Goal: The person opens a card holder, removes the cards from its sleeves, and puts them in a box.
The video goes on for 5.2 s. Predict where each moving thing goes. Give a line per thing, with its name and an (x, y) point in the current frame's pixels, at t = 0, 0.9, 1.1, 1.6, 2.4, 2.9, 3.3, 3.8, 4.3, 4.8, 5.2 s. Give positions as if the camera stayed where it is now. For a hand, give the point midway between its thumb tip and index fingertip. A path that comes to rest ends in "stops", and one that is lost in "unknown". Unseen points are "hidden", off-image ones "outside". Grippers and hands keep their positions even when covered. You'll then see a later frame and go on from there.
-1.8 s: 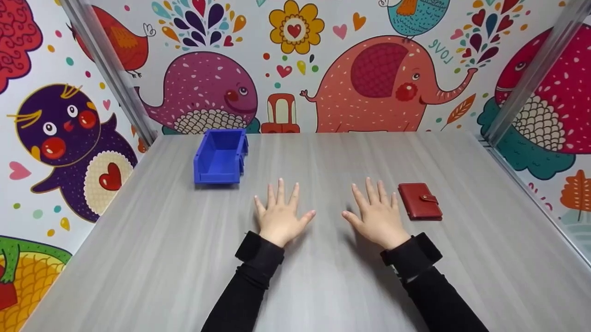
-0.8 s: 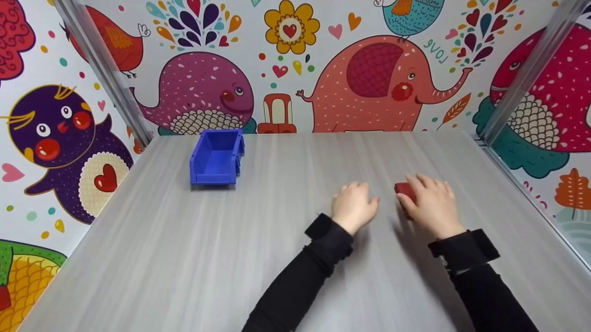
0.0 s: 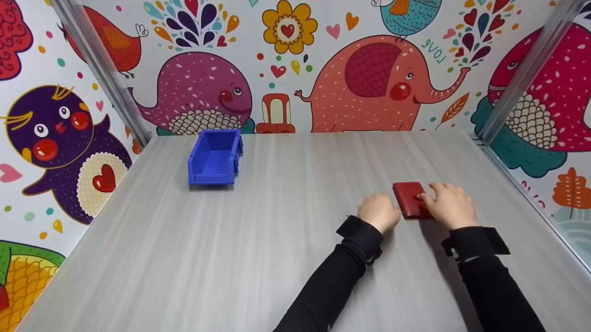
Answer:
red card holder: (413, 200) (413, 201) (412, 202) (406, 207) (379, 197) (350, 198) (337, 204) (330, 210) stops
left hand: (392, 215) (404, 216) (402, 214) (393, 213) (364, 205) (336, 206) (324, 211) (317, 219) stops
right hand: (426, 194) (424, 207) (423, 209) (417, 212) (390, 201) (362, 201) (348, 207) (342, 214) stops

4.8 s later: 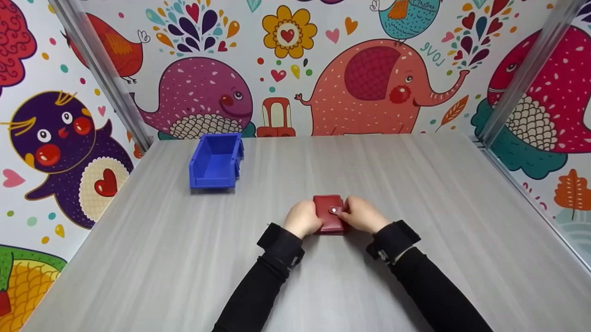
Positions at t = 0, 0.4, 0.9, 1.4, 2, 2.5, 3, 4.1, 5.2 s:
right hand: (342, 218) (342, 214) (335, 213) (333, 212) (337, 211) (336, 212) (338, 211) (355, 211) (360, 219)

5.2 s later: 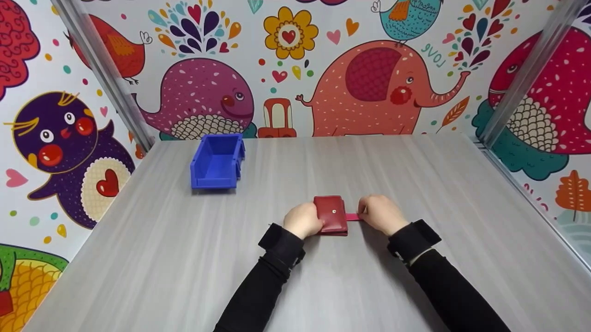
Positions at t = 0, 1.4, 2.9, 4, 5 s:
red card holder: (331, 215) (330, 200) (341, 212) (323, 216) (316, 217)
left hand: (319, 225) (345, 224) (336, 215) (303, 214) (285, 222)

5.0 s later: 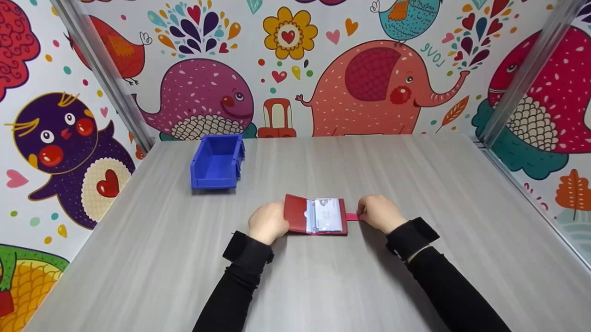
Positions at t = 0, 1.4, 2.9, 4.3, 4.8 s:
left hand: (285, 222) (283, 229) (283, 228) (307, 217) (312, 219)
right hand: (362, 220) (353, 213) (339, 219) stops

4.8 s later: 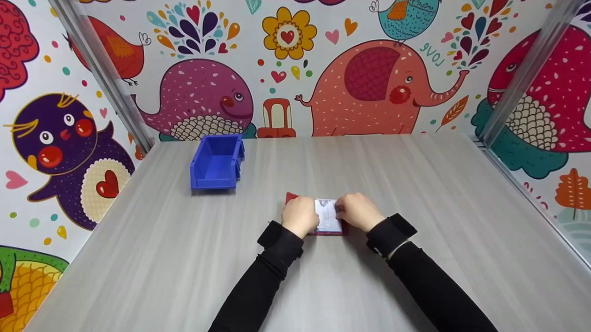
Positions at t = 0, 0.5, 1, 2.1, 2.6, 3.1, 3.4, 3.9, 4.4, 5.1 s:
white printed card: (326, 214) (326, 214) (326, 214) (322, 214) (318, 213) (318, 213) (314, 212) (304, 209) (283, 188) (240, 156)
left hand: (312, 219) (313, 222) (315, 222) (308, 221) (303, 220) (303, 223) (299, 222) (286, 216) (267, 200) (224, 169)

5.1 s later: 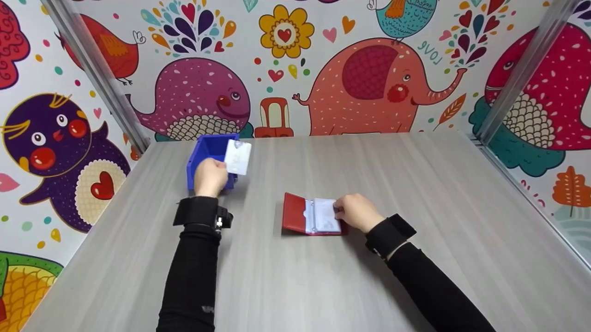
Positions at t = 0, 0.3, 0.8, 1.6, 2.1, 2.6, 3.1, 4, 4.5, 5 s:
white printed card: (237, 157) (221, 153) (212, 157) (221, 169) stops
left hand: (222, 170) (207, 168) (200, 175) (207, 177) (224, 174) (263, 186) (290, 204) (292, 217) (290, 222) (291, 222)

